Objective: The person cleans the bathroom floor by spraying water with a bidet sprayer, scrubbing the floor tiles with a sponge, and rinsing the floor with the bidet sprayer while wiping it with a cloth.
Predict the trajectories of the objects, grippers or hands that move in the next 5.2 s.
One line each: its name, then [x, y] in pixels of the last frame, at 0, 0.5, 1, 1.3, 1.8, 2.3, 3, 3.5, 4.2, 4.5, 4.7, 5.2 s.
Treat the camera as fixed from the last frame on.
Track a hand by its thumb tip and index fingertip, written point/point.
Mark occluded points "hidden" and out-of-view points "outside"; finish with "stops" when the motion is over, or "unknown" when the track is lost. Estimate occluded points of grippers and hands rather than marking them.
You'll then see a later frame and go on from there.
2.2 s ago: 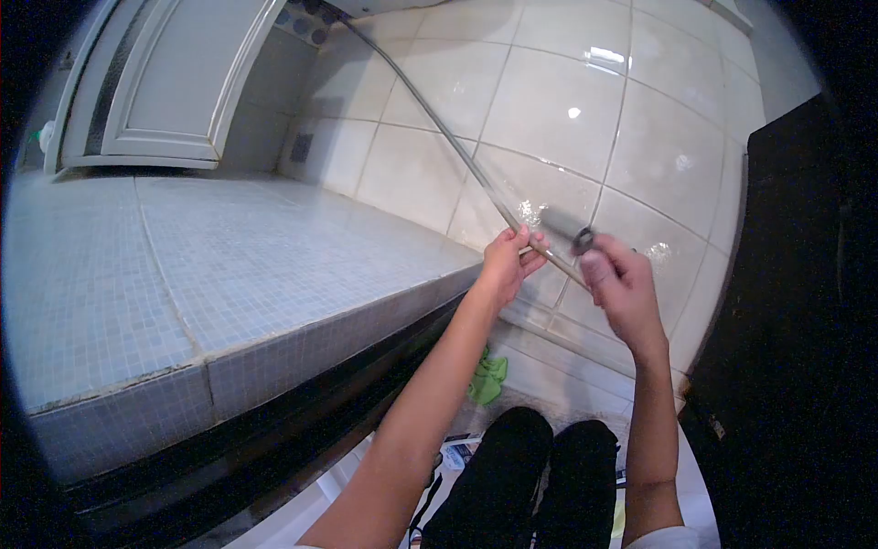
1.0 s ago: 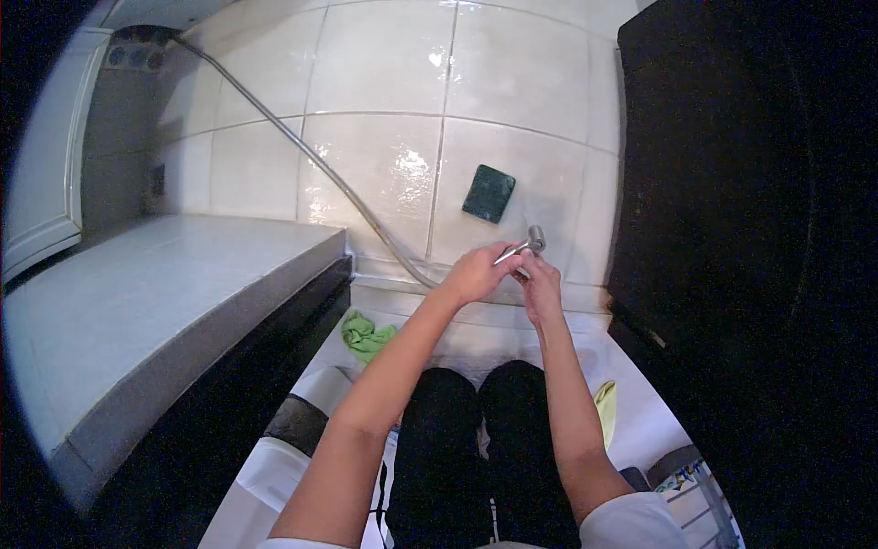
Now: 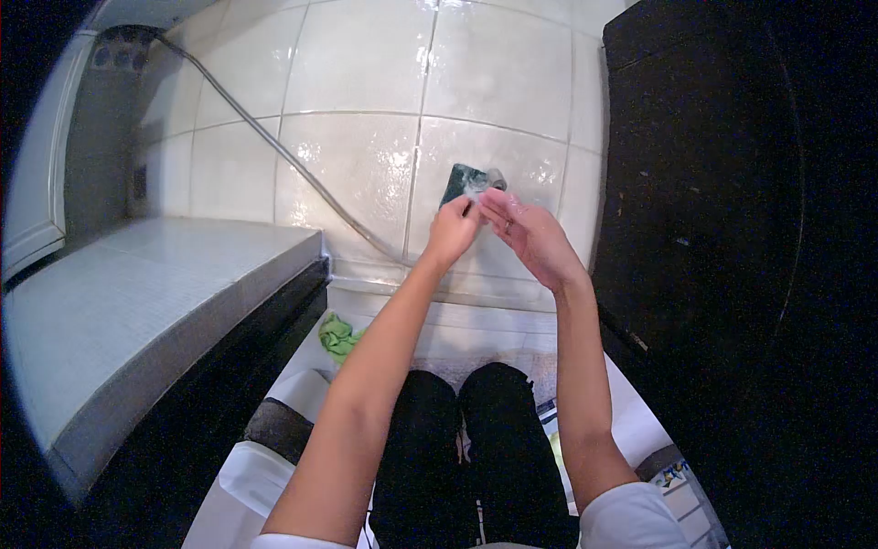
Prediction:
chrome bidet sprayer with hose: [477, 192] [484, 180] [444, 161] [425, 158] [422, 155] [416, 153] [406, 150] [413, 146] [411, 139] [392, 134] [386, 139] [481, 181]
dark green scouring sponge: [461, 181] [461, 181] [461, 181] [461, 181] [461, 181] [461, 181] [461, 193] [423, 201] [408, 218] [402, 231] [399, 230] [541, 211]
left hand: [484, 203]/[483, 201] [485, 184]/[492, 184] [436, 157]/[456, 159] [417, 154]/[438, 155] [419, 151]/[435, 150] [409, 148]/[425, 144] [403, 143]/[412, 139] [408, 142]/[422, 143] [407, 137]/[419, 135] [381, 129]/[393, 124] [380, 136]/[393, 129] [470, 192]/[479, 193]
right hand: [512, 195]/[488, 199] [525, 152]/[514, 148] [501, 151]/[483, 149] [474, 155]/[456, 152] [455, 183]/[439, 188] [429, 202]/[432, 204] [475, 191]/[495, 183] [435, 190]/[446, 191] [430, 207]/[440, 188] [429, 221]/[442, 191] [424, 213]/[445, 191] [547, 216]/[578, 201]

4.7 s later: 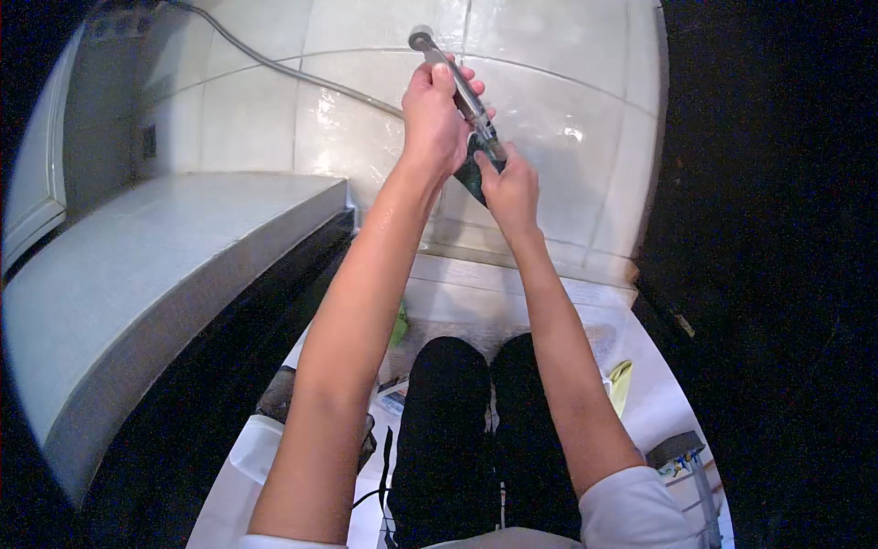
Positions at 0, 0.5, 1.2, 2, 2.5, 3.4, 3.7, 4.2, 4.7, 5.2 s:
chrome bidet sprayer with hose: [446, 69] [543, 133] [603, 140] [599, 98] [620, 33] [590, 159] [564, 183] [494, 198] [569, 166] [537, 229]
dark green scouring sponge: [477, 173] [600, 174] [606, 126] [601, 120] [605, 130] [610, 145] [590, 201] [593, 196] [613, 209] [608, 218]
left hand: [440, 64]/[453, 59] [532, 143]/[538, 146] [590, 145]/[590, 134] [589, 103]/[589, 98] [615, 38]/[616, 36] [582, 156]/[581, 165] [556, 187]/[551, 184] [485, 198]/[482, 197] [577, 176]/[556, 164] [536, 231]/[514, 232]
right hand: [475, 161]/[499, 139] [595, 180]/[628, 170] [579, 139]/[611, 119] [576, 138]/[604, 120] unknown

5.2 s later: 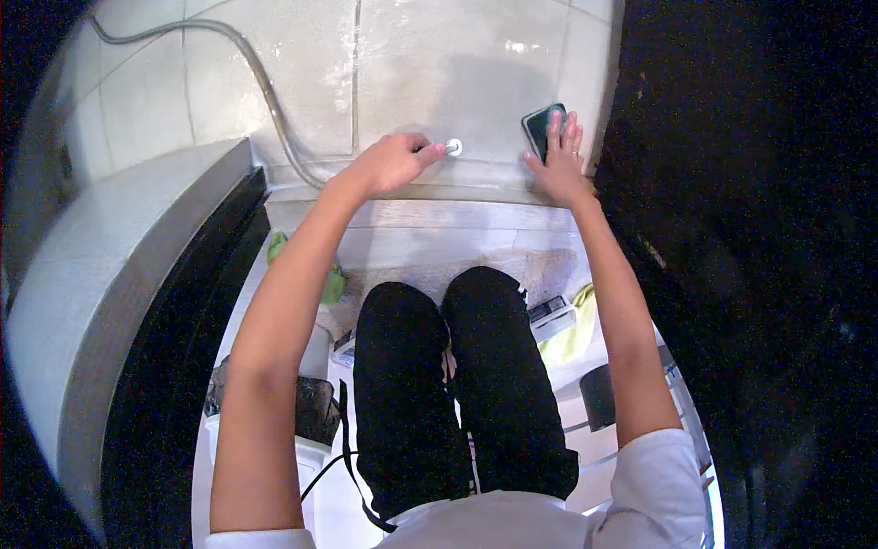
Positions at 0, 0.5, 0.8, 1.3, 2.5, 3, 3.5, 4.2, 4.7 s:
chrome bidet sprayer with hose: [447, 148] [410, 176] [407, 141] [310, 171] [370, 202] [374, 204] [382, 189] [425, 181] [419, 184]
dark green scouring sponge: [545, 130] [532, 114] [519, 110] [528, 119] stops
green cloth: [329, 280] [329, 280] [329, 280] [329, 280] [529, 312] [522, 320] [511, 232] [527, 237] [609, 263]
left hand: [442, 148]/[423, 158] [409, 173]/[400, 189] [415, 152]/[398, 149] [309, 190]/[313, 177] [371, 219]/[359, 194] [375, 221]/[363, 199] [382, 202]/[372, 182] [422, 195]/[415, 173] [419, 200]/[413, 180]
right hand: [527, 154]/[552, 111] [526, 142]/[536, 100] [517, 135]/[521, 95] [367, 251]/[355, 235] [545, 266]/[552, 244] [531, 331]/[513, 318] [507, 216]/[519, 196] [509, 214]/[531, 193] [622, 262]/[630, 248]

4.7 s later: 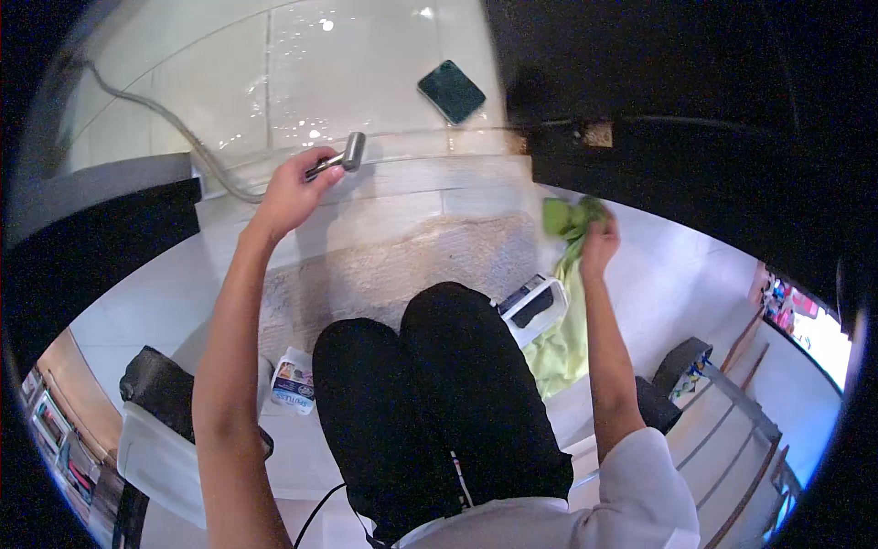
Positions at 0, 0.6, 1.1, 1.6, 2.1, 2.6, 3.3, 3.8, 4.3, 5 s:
chrome bidet sprayer with hose: [339, 159] [349, 163] [367, 163] [387, 130] [413, 135] [436, 126] [408, 137] [434, 126] [435, 103] [391, 114]
green cloth: [573, 217] [625, 273] [550, 211] [517, 190] stops
left hand: [339, 174]/[333, 160] [347, 176]/[342, 162] [359, 175]/[356, 158] [380, 132]/[373, 141] [411, 136]/[404, 137] [430, 128]/[424, 129] [405, 132]/[396, 145] [430, 121]/[422, 132] [428, 100]/[423, 113] [389, 110]/[385, 123]
right hand: [590, 223]/[594, 206] [646, 274]/[646, 265] [520, 221]/[557, 207] [499, 213]/[504, 183] stops

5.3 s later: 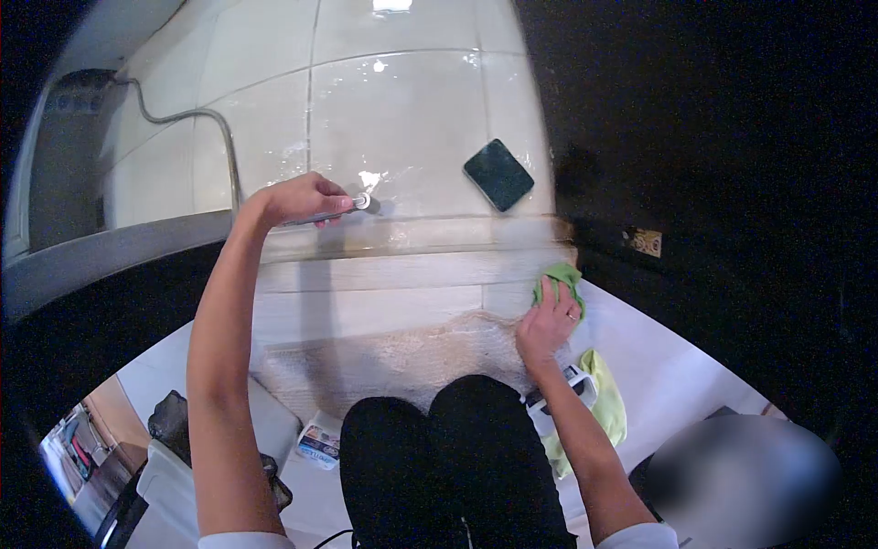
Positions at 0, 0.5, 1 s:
chrome bidet sprayer with hose: [358, 203] [297, 218] [274, 219]
left hand: [354, 202]/[349, 212] [295, 219]/[281, 225] [271, 222]/[247, 222]

